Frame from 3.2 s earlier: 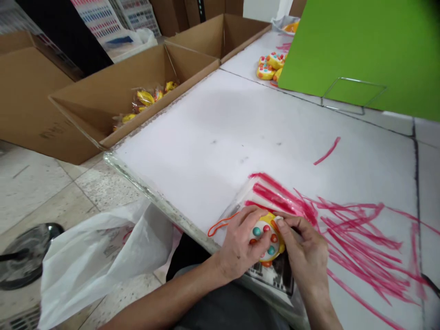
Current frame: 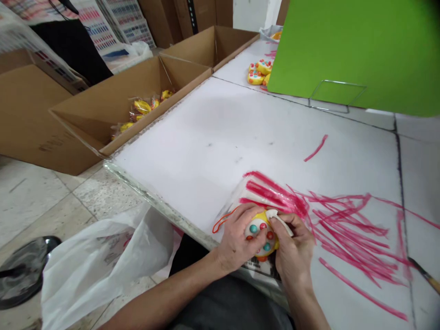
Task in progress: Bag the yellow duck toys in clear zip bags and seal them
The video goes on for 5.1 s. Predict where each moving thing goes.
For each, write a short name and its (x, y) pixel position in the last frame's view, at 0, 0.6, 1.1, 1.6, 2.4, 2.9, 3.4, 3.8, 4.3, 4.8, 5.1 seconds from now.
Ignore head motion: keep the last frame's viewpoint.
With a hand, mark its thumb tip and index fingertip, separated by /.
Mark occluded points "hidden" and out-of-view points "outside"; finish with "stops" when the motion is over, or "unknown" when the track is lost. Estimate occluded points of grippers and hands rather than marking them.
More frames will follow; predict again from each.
yellow duck toy with orange strap: (262, 235) (263, 235) (262, 225) (285, 224) (298, 215) (299, 216) (301, 226) (289, 210) (285, 215) (261, 260) (260, 262)
small white wiping cloth: (275, 217) (277, 213) outside hidden hidden hidden hidden hidden hidden hidden hidden
single clear printed bag: (265, 249) (265, 249) (265, 249) (265, 249) (274, 251) (272, 247) (274, 251) (273, 253) (261, 266) (259, 260) (257, 260)
left hand: (265, 228)/(267, 212) (264, 229)/(266, 213) (265, 220)/(263, 205) (291, 209)/(287, 198) (272, 240)/(272, 238) (269, 228)/(271, 227) (271, 229)/(272, 230) (276, 238)/(271, 237) (245, 203)/(250, 207) (256, 201)/(255, 209) (256, 212)/(260, 221)
right hand: (274, 218)/(278, 221) (282, 217)/(284, 220) outside unknown

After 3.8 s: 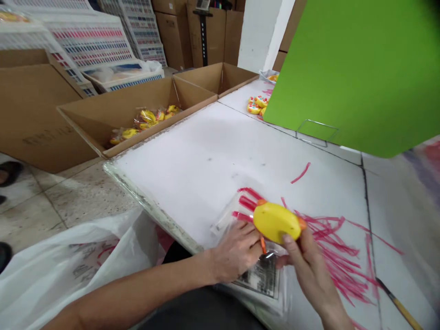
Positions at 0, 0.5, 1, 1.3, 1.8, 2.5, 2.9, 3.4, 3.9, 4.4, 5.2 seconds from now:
yellow duck toy with orange strap: (277, 224) (274, 229) (251, 270) (250, 271) (253, 272) (257, 264) (260, 263) (226, 228) hidden hidden hidden
single clear printed bag: (261, 266) (251, 272) (249, 269) (248, 269) (252, 268) (259, 262) (259, 264) (224, 226) hidden hidden hidden
stack of clear bags with pink strips: (256, 255) (256, 255) (256, 255) (256, 255) (256, 255) (256, 255) (256, 255) (256, 255) (256, 255) (258, 249) (250, 246)
left hand: (265, 251)/(261, 251) (241, 214)/(244, 218) (250, 213)/(248, 221) (249, 223)/(252, 233) (245, 225)/(251, 236) (243, 224)/(245, 228) (239, 223)/(244, 225) (207, 214)/(201, 211) (203, 197)/(206, 183) (248, 301)/(258, 244) (236, 244)/(233, 210)
right hand: (288, 235)/(286, 221) (282, 241)/(281, 230) (263, 242)/(258, 250) (253, 225)/(247, 219) (272, 221)/(271, 224) (299, 245)/(295, 237) (286, 242)/(286, 246) unknown

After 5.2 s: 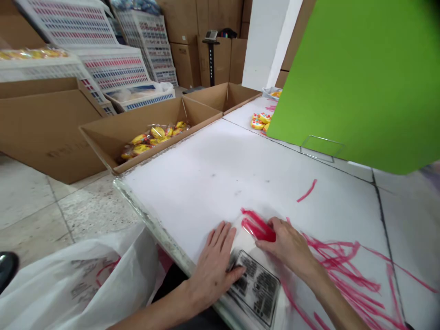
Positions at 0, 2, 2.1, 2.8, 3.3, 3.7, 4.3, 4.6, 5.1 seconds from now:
stack of clear bags with pink strips: (254, 273) outside hidden outside hidden hidden hidden hidden hidden
bunch of pink peel-off strips: (347, 280) (347, 280) (347, 280) (347, 280) (347, 280) (347, 280) (363, 282) (378, 293) (370, 303)
right hand: (260, 239)/(267, 230) outside unknown

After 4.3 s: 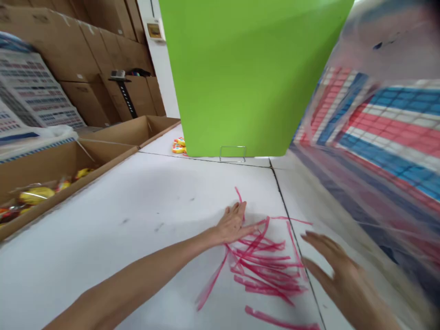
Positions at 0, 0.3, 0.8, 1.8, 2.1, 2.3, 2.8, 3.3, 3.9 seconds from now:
bunch of pink peel-off strips: (263, 262) (273, 264) (268, 276) (274, 270) (267, 274) (268, 271) (272, 273) (268, 275) (267, 273)
left hand: (257, 228)/(245, 203) (278, 298)/(267, 238) outside/(256, 260) (224, 315)/(223, 267) (230, 297)/(221, 249) (247, 290)/(232, 238) (276, 326)/(267, 253) (274, 297)/(271, 253) (265, 278)/(267, 265)

